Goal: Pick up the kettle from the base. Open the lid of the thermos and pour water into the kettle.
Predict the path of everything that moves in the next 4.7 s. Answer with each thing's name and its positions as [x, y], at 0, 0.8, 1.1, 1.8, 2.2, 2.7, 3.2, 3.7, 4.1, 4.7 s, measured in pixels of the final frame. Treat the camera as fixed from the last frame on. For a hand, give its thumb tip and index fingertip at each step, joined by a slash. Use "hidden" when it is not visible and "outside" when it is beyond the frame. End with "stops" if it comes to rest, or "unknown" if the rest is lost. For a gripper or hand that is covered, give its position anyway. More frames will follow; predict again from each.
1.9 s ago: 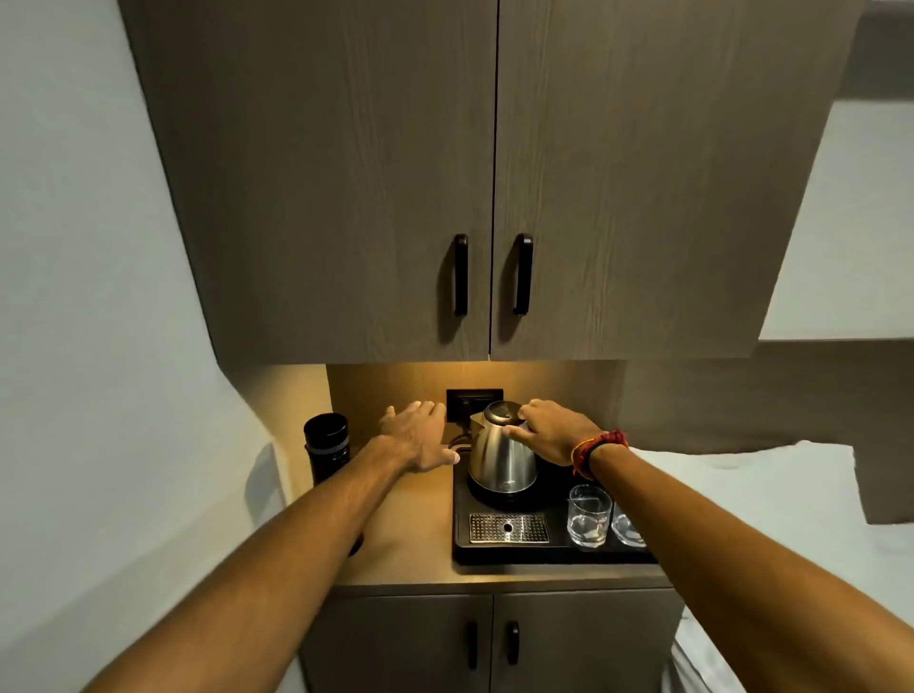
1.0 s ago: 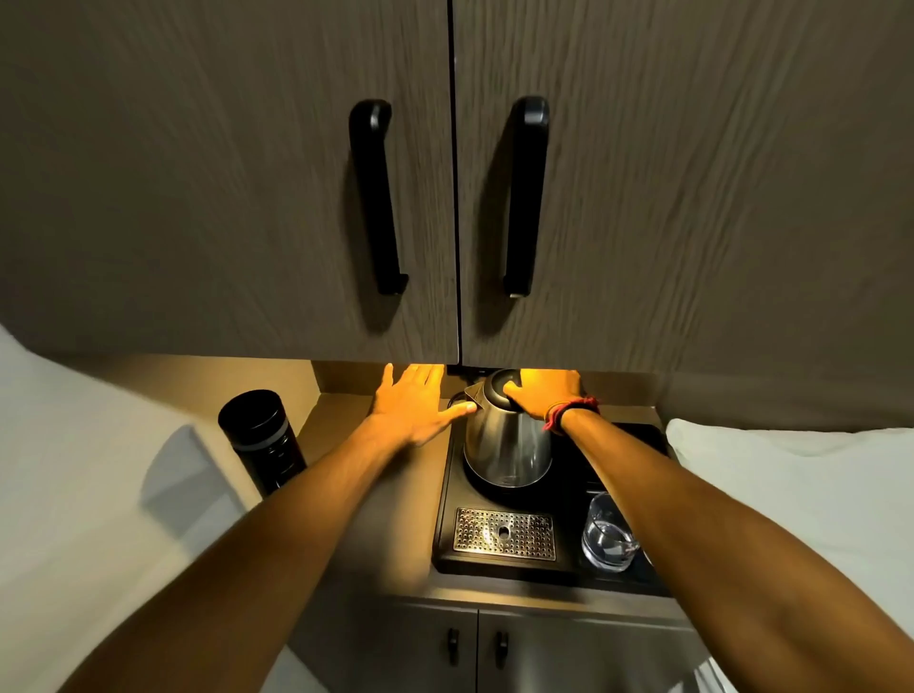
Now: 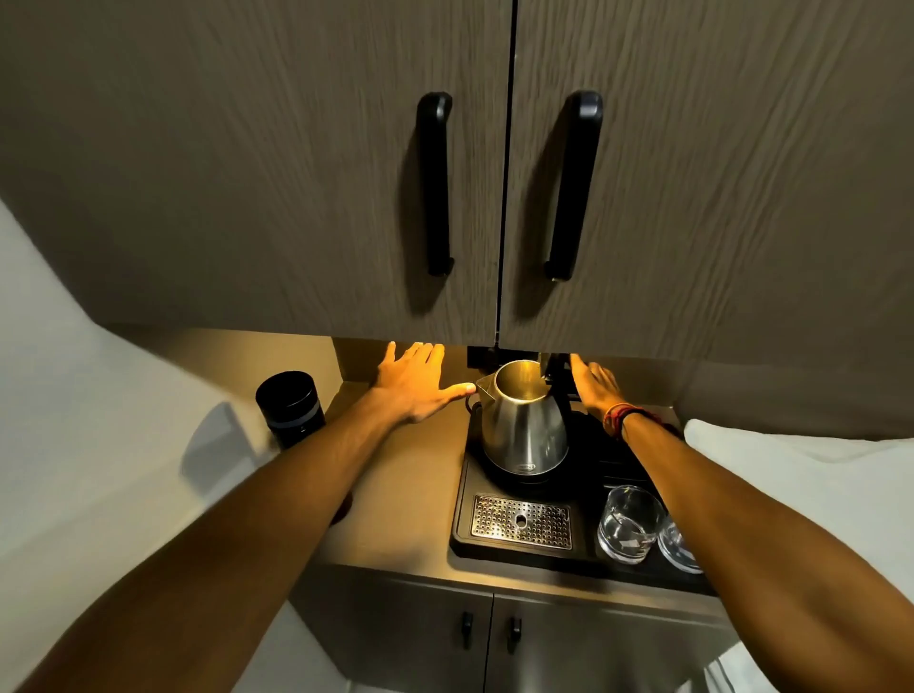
stainless steel electric kettle: [523, 423] [392, 439] [385, 447] stops
black thermos bottle: [300, 432] [300, 432] [300, 432] [300, 432] [300, 432] [300, 432] [300, 432] [302, 461] [305, 463] [307, 450]
round black thermos lid: [287, 394] [291, 393] [293, 393] [292, 387] [344, 451] [398, 517] [388, 523] stops
left hand: [470, 384]/[438, 342] [353, 376]/[316, 338] [322, 408]/[303, 364] [316, 407]/[282, 375] [387, 419]/[356, 380] [409, 543]/[394, 493] [371, 406]/[332, 367] [335, 448]/[290, 426] [342, 447]/[304, 423] [347, 449]/[307, 412]
right hand: [572, 355]/[570, 376] [416, 368]/[421, 386] [413, 382]/[421, 399] [414, 378]/[426, 350] stops

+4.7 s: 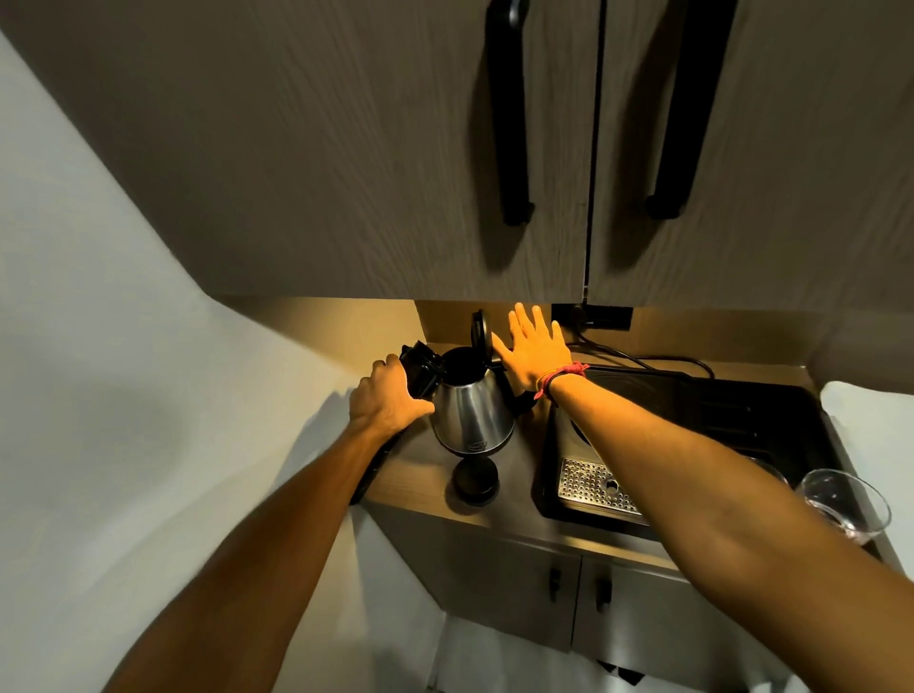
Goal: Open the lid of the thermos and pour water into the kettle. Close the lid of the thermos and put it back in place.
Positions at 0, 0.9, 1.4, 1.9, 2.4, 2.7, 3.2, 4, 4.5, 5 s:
black thermos bottle: [396, 407] [390, 383] [390, 387] [401, 401] [404, 408] [401, 411] [400, 411] [403, 404] [401, 414] [399, 412]
round black thermos lid: [476, 479] [476, 479] [476, 479] [476, 479] [476, 479] [476, 479] [476, 479] [463, 482] [426, 353] [378, 352]
left hand: [433, 407]/[395, 372] [420, 404]/[392, 368] [418, 407]/[392, 370] [438, 400]/[403, 365] [430, 396]/[390, 369] [425, 403]/[386, 377] [425, 410]/[378, 383] [429, 457]/[381, 417] [412, 425]/[367, 393] [399, 410]/[374, 388]
right hand: [495, 338]/[515, 312] [495, 335]/[517, 311] [495, 336]/[518, 313] [494, 336]/[518, 315] [496, 346]/[503, 319] [463, 351]/[483, 325] [439, 371]/[439, 344] [459, 508]/[449, 466] [400, 386]/[412, 329] [365, 379]/[357, 334]

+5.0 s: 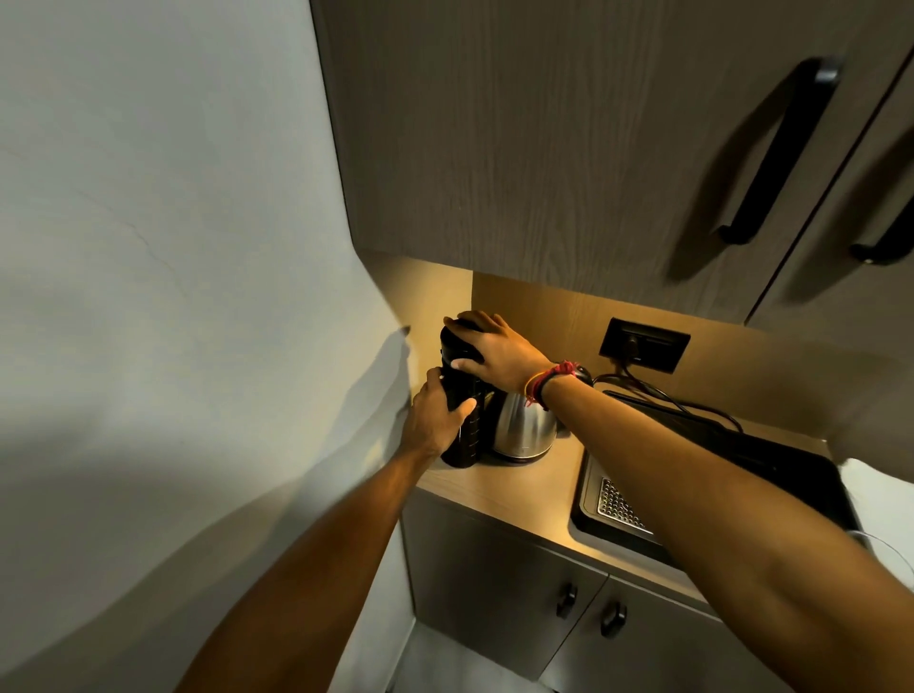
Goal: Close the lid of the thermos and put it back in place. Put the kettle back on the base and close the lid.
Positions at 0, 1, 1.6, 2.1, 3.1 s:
stainless steel electric kettle: [523, 416] [537, 412] [585, 391] [682, 412] [695, 425]
left hand: [474, 398]/[448, 373] [550, 415]/[525, 348] [609, 395]/[577, 333] [718, 420]/[678, 360] [726, 420]/[690, 339]
right hand: [456, 362]/[451, 319] [572, 383]/[576, 371] [668, 377]/[664, 372] [743, 391]/[737, 382] [746, 426]/[784, 372]

